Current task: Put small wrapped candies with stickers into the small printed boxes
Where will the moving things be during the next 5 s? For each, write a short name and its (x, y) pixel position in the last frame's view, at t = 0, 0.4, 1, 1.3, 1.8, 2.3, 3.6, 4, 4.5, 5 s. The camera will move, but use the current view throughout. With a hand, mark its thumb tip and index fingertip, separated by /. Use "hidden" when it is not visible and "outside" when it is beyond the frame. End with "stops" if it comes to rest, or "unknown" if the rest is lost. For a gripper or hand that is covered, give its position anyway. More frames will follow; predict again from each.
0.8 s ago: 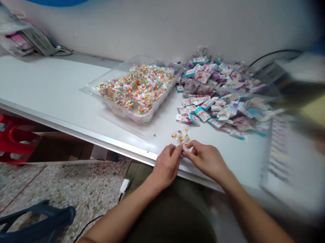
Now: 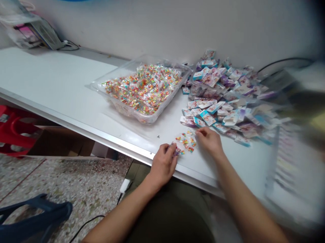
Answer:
small clear candy packet: hidden hidden (190, 133) (194, 137) (181, 143) hidden hidden hidden hidden hidden
left hand: (175, 156)/(176, 144) (174, 155)/(175, 143) (175, 153)/(176, 142) (175, 153)/(175, 141) (177, 155)/(179, 141) (177, 156)/(178, 144) (170, 153)/(169, 151) (171, 152)/(170, 149) (171, 150)/(171, 149) (172, 153)/(170, 149)
right hand: (196, 132)/(195, 134) (200, 134)/(199, 134) (192, 131)/(191, 131) (191, 134)/(191, 136) (184, 147)/(184, 150) (184, 148)/(181, 149) (176, 157)/(172, 152) (177, 154)/(173, 151) (178, 154)/(171, 150) (177, 164)/(170, 151)

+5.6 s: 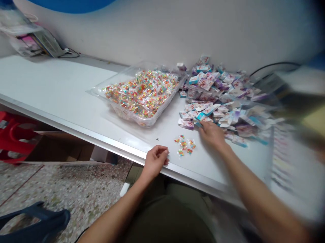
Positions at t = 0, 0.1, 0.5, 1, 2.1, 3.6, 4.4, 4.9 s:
small blue printed box: (199, 124) (202, 124) (178, 149) (169, 146) (169, 148) (169, 148) (170, 148) (177, 152)
nail sticker strip: hidden hidden (288, 156) (282, 158) (208, 202) (193, 166) (193, 159) (187, 148)
left hand: (170, 149)/(168, 150) (171, 149)/(169, 147) (182, 154)/(175, 145) (172, 148)/(166, 142) (213, 165)/(209, 172) (196, 169)/(192, 172) (180, 153)/(174, 149) (175, 158)/(178, 146)
right hand: (201, 128)/(199, 122) (201, 130)/(199, 125) (225, 155)/(218, 148) (281, 150)/(281, 154) (212, 161)/(211, 162) (198, 164)/(196, 165) (198, 160)/(195, 161) (192, 147)/(189, 148)

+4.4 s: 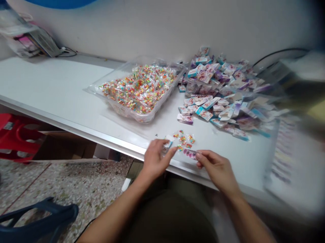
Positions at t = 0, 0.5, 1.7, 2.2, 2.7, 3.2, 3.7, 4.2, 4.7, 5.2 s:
small blue printed box: (167, 143) (175, 147) (171, 151) (172, 151) (174, 151) (174, 151) (173, 151) (173, 152) (172, 153) (170, 153)
nail sticker strip: (190, 154) (184, 143) hidden hidden hidden hidden hidden hidden hidden hidden
small clear candy packet: hidden hidden (187, 141) (195, 133) (180, 144) (177, 146) (177, 146) hidden hidden hidden
left hand: (177, 149)/(172, 145) (173, 153)/(176, 141) (172, 157)/(175, 148) (173, 155)/(174, 146) (176, 155)/(177, 146) (176, 156)/(174, 142) (176, 156)/(173, 142) (176, 157)/(173, 143) (174, 157)/(171, 147) (172, 156)/(171, 148)
right hand: (195, 155)/(193, 156) (190, 142)/(187, 143) (187, 140)/(186, 140) (198, 132)/(198, 132) (181, 145)/(181, 145) (182, 146)/(182, 149) (180, 146)/(181, 146) (182, 149)/(177, 148) (178, 149)/(176, 146) (177, 149)/(175, 153)

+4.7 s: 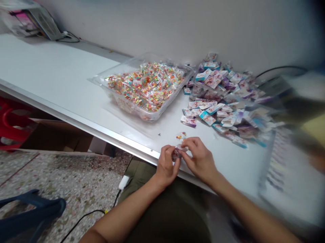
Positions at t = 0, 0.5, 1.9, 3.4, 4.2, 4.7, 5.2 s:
small blue printed box: (177, 153) (176, 154) (171, 154) (172, 148) (171, 150) (171, 151) (189, 82)
left hand: (177, 157)/(176, 147) (176, 157)/(176, 149) (173, 157)/(170, 145) (171, 148)/(173, 146) (172, 147)/(172, 145) (171, 149)/(171, 147) (173, 146)/(169, 145)
right hand: (183, 150)/(181, 147) (182, 150)/(179, 154) (177, 152)/(176, 155) (178, 149)/(173, 149) (176, 151)/(172, 152) (181, 161)/(173, 149) (200, 111)/(197, 111)

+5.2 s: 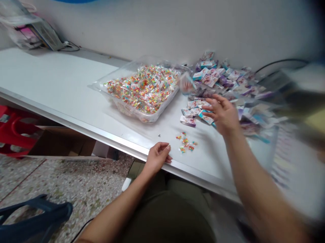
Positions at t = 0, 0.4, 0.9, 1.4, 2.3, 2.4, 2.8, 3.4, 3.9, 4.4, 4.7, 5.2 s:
small blue printed box: (186, 84) (169, 66) stops
small purple printed box: (188, 121) (188, 132) (166, 140) (166, 142) (166, 142) (166, 142) (166, 142) (166, 142) (166, 142) (167, 142) (173, 142) (185, 153)
nail sticker strip: (282, 159) (282, 159) (285, 164) (290, 172) (187, 175) (188, 175) (187, 173) (188, 170) (184, 162) (190, 156) (198, 145) (191, 149)
left hand: (173, 147)/(169, 147) (180, 147)/(173, 140) (169, 144)/(164, 137) (215, 164)/(206, 139) (196, 163)/(196, 164) (196, 163)/(194, 163) (192, 169)/(192, 168) (189, 165)/(187, 169) (182, 158)/(183, 159) (176, 148)/(169, 141) (169, 150)/(173, 142) (178, 159)/(185, 148)
right hand: (198, 111)/(195, 111) (186, 138)/(184, 133) unknown

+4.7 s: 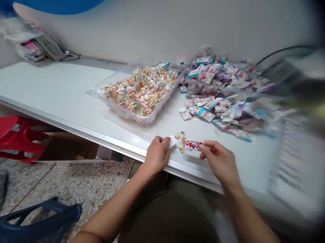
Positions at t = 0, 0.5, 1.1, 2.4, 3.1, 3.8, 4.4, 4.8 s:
small purple printed box: (170, 142) (182, 153) (172, 149) (174, 151) (168, 156) (169, 149) (168, 150) (167, 151)
nail sticker strip: (192, 145) (186, 149) hidden hidden hidden hidden hidden hidden
left hand: (167, 150)/(170, 142) (176, 159)/(182, 148) (172, 157)/(175, 147) (174, 157)/(173, 146) (169, 155)/(167, 153) (170, 149)/(169, 147) stops
right hand: (198, 146)/(198, 145) (187, 151)/(190, 153) (183, 135)/(183, 133) (178, 149)/(178, 146) (172, 158)/(169, 156) (174, 150)/(169, 149) (176, 156)/(167, 149) (173, 153)/(167, 148)

